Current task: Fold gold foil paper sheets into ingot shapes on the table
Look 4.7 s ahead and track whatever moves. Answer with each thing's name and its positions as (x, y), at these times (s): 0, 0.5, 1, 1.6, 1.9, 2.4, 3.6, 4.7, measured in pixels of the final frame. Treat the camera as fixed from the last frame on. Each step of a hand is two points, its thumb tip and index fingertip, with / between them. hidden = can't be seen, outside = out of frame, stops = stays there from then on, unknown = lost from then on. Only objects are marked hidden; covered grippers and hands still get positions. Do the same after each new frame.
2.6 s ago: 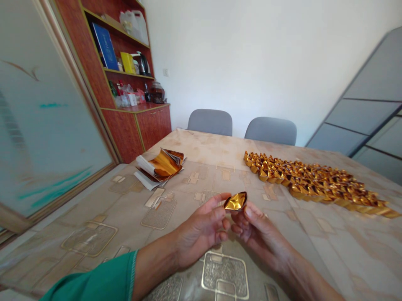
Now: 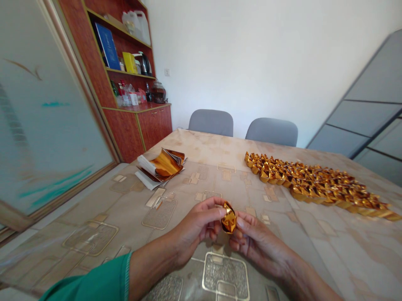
folded gold foil ingot: (229, 218) (228, 217) (227, 217) (232, 212) (248, 197) (287, 190) hidden hidden
left hand: (229, 212)/(229, 208) (226, 209)/(229, 208) (226, 206)/(226, 209) (225, 207)/(222, 205) (223, 209)/(221, 202) (221, 214)/(224, 207) (166, 167)/(172, 162) (156, 168)/(163, 169)
right hand: (237, 220)/(229, 223) (236, 220)/(229, 221) (235, 218)/(230, 224) (230, 222)/(225, 212) (252, 203)/(248, 200) (288, 194)/(289, 197) (262, 195)/(260, 198) (254, 199)/(252, 204)

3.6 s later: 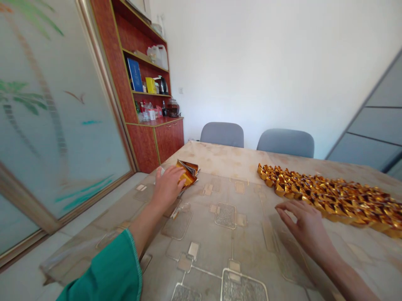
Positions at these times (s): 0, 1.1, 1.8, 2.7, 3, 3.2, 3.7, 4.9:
gold foil paper sheet: (185, 175) (184, 173) (254, 235) (251, 256) (255, 249) (253, 253) (250, 245) (246, 241)
left hand: (183, 178)/(187, 173) (174, 178)/(179, 179) (239, 247)/(243, 254) (233, 264)/(244, 259) (229, 263)/(233, 268) (226, 268)/(233, 269) (231, 266)/(232, 274) (230, 256)/(239, 251)
right hand: (279, 210)/(277, 213) (271, 214)/(269, 219) (254, 226)/(245, 211) (277, 280)/(258, 266) (278, 249)/(268, 242) (276, 249)/(271, 253) (276, 251)/(270, 254) (259, 237)/(266, 248)

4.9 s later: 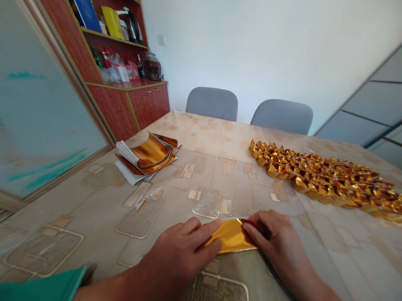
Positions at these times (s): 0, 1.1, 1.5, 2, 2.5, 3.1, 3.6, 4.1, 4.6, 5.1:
left hand: (207, 251)/(220, 244) (212, 260)/(229, 244) (216, 268)/(227, 245) (215, 269)/(228, 245) (216, 270)/(227, 245) (215, 270)/(230, 243) (184, 277)/(198, 250) (206, 271)/(216, 247) (209, 245)/(208, 249) (211, 257)/(216, 253)
right hand: (244, 224)/(250, 235) (246, 222)/(251, 232) (246, 221)/(251, 232) (246, 222)/(251, 232) (247, 221)/(251, 228) (235, 272)/(228, 251) (235, 274)/(229, 252) (241, 275)/(232, 259) (265, 247)/(270, 258) (227, 252)/(230, 261)

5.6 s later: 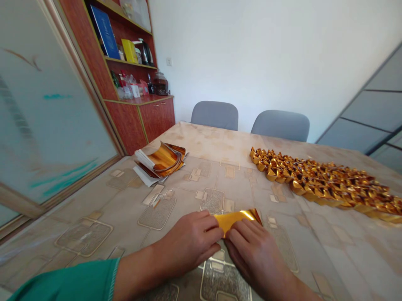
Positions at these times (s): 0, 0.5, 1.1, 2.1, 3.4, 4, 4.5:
left hand: (221, 242)/(217, 243) (214, 237)/(213, 241) (213, 221)/(214, 221) (212, 219)/(207, 221) (216, 242)/(226, 235) (219, 240)/(226, 233) (225, 224)/(218, 227)
right hand: (226, 237)/(229, 246) (228, 238)/(229, 249) (225, 228)/(231, 242) (228, 226)/(230, 238) (228, 228)/(221, 224) (229, 238)/(226, 235) (230, 226)/(232, 235)

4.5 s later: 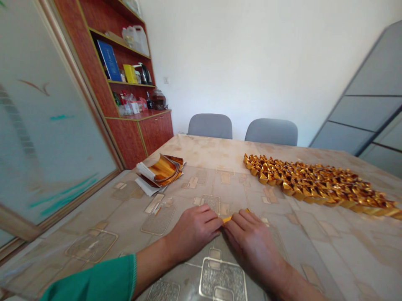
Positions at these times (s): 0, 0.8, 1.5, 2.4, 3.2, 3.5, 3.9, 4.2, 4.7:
gold foil paper sheet: (229, 219) (229, 214) (238, 257) (237, 239) (224, 224) (233, 220) (230, 228) (227, 229) (221, 245)
left hand: (221, 226)/(215, 230) (229, 223)/(232, 225) (228, 239)/(223, 229) (226, 219)/(224, 219) (226, 231)/(222, 231) (219, 226)/(221, 239) (219, 212)/(210, 196) (214, 208)/(207, 195) (217, 215)/(220, 205)
right hand: (226, 227)/(228, 236) (229, 226)/(233, 235) (227, 226)/(230, 230) (241, 209)/(238, 208) (234, 228)/(230, 226) (236, 230)/(233, 237) (238, 217)/(233, 212) (245, 222)/(232, 206) (224, 240)/(219, 246)

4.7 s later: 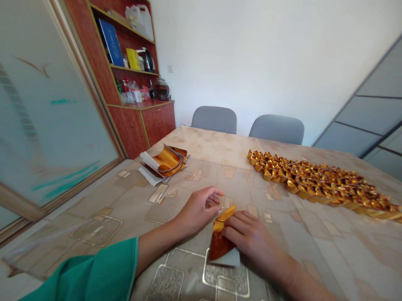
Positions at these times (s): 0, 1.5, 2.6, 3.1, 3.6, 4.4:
gold foil paper sheet: (224, 237) (221, 228) (223, 233) (224, 231) (223, 234) (226, 230)
left hand: (221, 208)/(225, 199) outside/(224, 249) outside/(225, 250) (220, 259)/(217, 257) (221, 239)/(225, 225) (221, 239)/(225, 224)
right hand: (227, 233)/(222, 238) (221, 235)/(226, 241) (228, 240)/(223, 229) (230, 241)/(225, 231) (228, 229)/(222, 221) (232, 226)/(227, 216)

